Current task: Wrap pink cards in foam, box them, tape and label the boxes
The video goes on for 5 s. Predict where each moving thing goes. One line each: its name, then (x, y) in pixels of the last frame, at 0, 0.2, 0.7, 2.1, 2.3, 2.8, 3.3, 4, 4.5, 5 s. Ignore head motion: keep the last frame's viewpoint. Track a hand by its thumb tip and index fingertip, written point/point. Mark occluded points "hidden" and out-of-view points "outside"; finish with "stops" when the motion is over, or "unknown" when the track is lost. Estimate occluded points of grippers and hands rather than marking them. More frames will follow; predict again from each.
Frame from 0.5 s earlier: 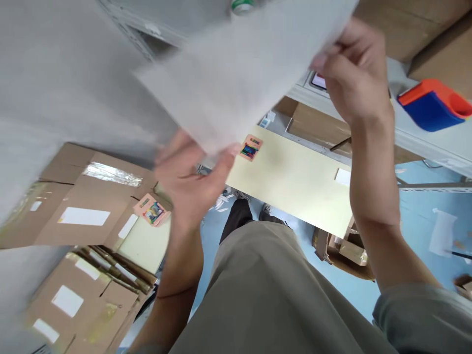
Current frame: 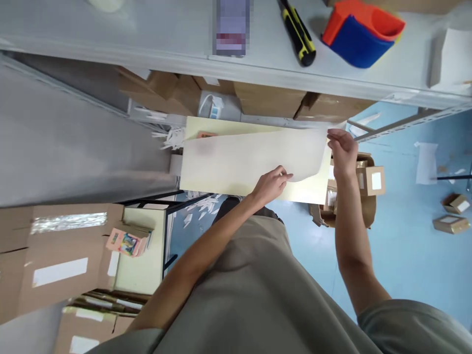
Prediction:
white foam sheet: (254, 157) (249, 164) (245, 172) (261, 178) (261, 178) (261, 178) (261, 178) (232, 170) (228, 168) (226, 168)
pink card: (206, 140) (206, 140) (206, 140) (210, 145) (205, 134) (243, 165) (276, 170) stops
left hand: (282, 179)/(293, 177) (287, 183)/(294, 182) (231, 173)/(225, 160) (207, 142)/(205, 140) (202, 131)/(200, 131) (239, 158)/(236, 161) (272, 167)/(267, 165) (270, 168)/(269, 165) (271, 166)/(270, 171) (272, 169)/(271, 174)
right hand: (334, 136)/(329, 131) (315, 161)/(311, 153) (289, 181)/(288, 174) (212, 159)/(212, 168) (211, 159)/(211, 167) (251, 167)/(247, 175) (281, 174)/(283, 178) (300, 179)/(299, 182) (277, 177)/(276, 180) (285, 171)/(282, 171)

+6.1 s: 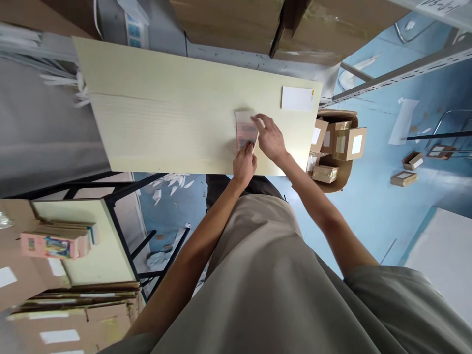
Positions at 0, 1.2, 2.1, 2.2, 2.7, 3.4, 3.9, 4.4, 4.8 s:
white foam sheet: (173, 133) (163, 129) (150, 136) stops
pink card: (246, 135) (226, 138) stops
yellow and black utility knife: outside outside outside hidden outside (237, 151) (212, 127) (210, 125) (210, 124)
left hand: (252, 155)/(255, 142) (232, 154)/(235, 164) outside outside (194, 69)/(196, 67) (211, 146)/(210, 128) (205, 135)/(207, 115) stops
right hand: (256, 131)/(249, 124) (234, 120)/(231, 114) outside outside outside (235, 161)/(237, 148) (213, 138)/(211, 116) (211, 134)/(210, 112) (211, 134)/(210, 114)

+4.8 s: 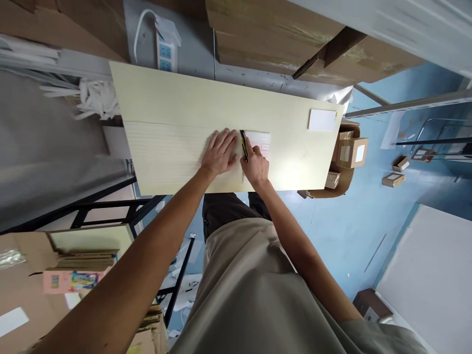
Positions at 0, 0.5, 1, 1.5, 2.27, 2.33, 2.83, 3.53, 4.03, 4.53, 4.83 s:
pink card: (260, 148) (260, 148) (260, 148) (260, 148) (260, 148) (260, 148) (254, 159) (281, 152) (342, 168) (312, 175) (329, 204)
yellow and black utility knife: (244, 145) (243, 149) (243, 176) (253, 201) outside outside outside stops
left hand: (238, 155)/(239, 136) (237, 156)/(239, 135) (234, 155)/(240, 137) (234, 156)/(241, 138) (340, 35)/outside (338, 34)/outside (241, 157)/(242, 153) (274, 158)/(268, 151) (339, 192)/(308, 195) (305, 193)/(307, 172) (312, 205)/(287, 179)
right hand: (247, 155)/(245, 135) (245, 160)/(243, 140) (245, 188)/(242, 171) (260, 212)/(254, 196) outside outside (273, 150)/(272, 145) (286, 164)/(286, 166) (362, 187)/(329, 161) (335, 188)/(312, 189) (361, 205)/(323, 197)

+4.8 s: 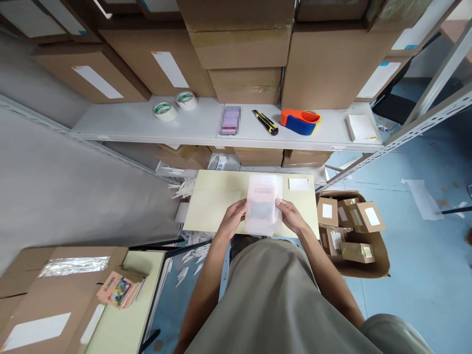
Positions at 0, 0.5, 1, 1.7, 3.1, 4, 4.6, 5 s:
pink card: (263, 204) (250, 199) (226, 192) (208, 188) stops
left hand: (252, 203)/(251, 200) (243, 204)/(234, 192) (227, 207)/(223, 192) (201, 195)/(202, 187) outside outside outside outside
right hand: (275, 201)/(269, 208) (260, 196)/(257, 206) (226, 197)/(224, 196) (203, 191)/(210, 190) (148, 342)/(162, 323) outside outside outside

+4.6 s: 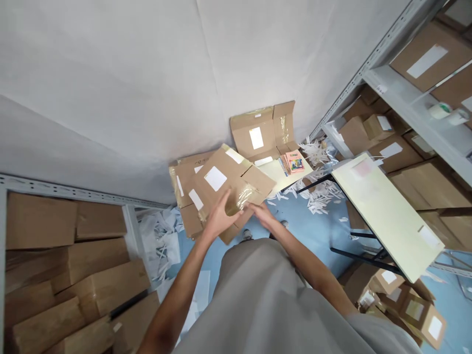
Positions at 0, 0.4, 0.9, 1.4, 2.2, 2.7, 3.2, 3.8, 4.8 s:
brown cardboard box with white labels: (225, 192) (299, 190) (391, 200) (430, 196) (438, 192) (441, 199) (447, 199) (439, 200) (445, 197)
left hand: (239, 209)/(229, 188) (256, 176)/(242, 158) (355, 179)/(341, 174) (390, 175)/(375, 170) (404, 173)/(395, 169) (410, 174)/(403, 178) (433, 179)/(417, 181) (416, 184)/(405, 179) (425, 188)/(424, 183)
right hand: (246, 202)/(246, 199) (331, 206)/(324, 204) (410, 226)/(403, 225) (464, 235)/(451, 238) (455, 223)/(454, 228) (463, 226)/(446, 221) (469, 222)/(454, 221) outside/(458, 222) (467, 217)/(458, 214)

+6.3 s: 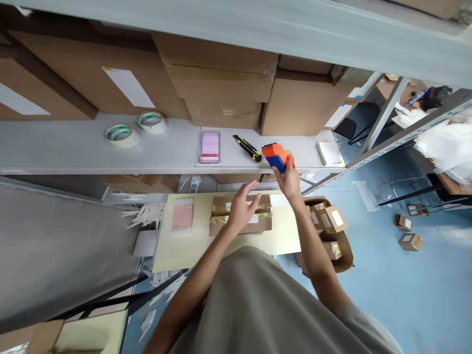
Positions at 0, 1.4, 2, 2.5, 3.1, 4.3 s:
orange and blue tape dispenser: (278, 157) (223, 228) (215, 215) (203, 214) (196, 222) (255, 217)
left hand: (260, 193)/(259, 181) (210, 218)/(213, 222) (207, 214)/(209, 219) (215, 213)/(215, 217) (224, 225)/(218, 220) (215, 217)/(215, 216)
right hand: (273, 167)/(279, 163) (220, 234)/(237, 232) (209, 218)/(235, 220) (197, 216)/(224, 218) (189, 226)/(221, 223) (248, 220)/(262, 218)

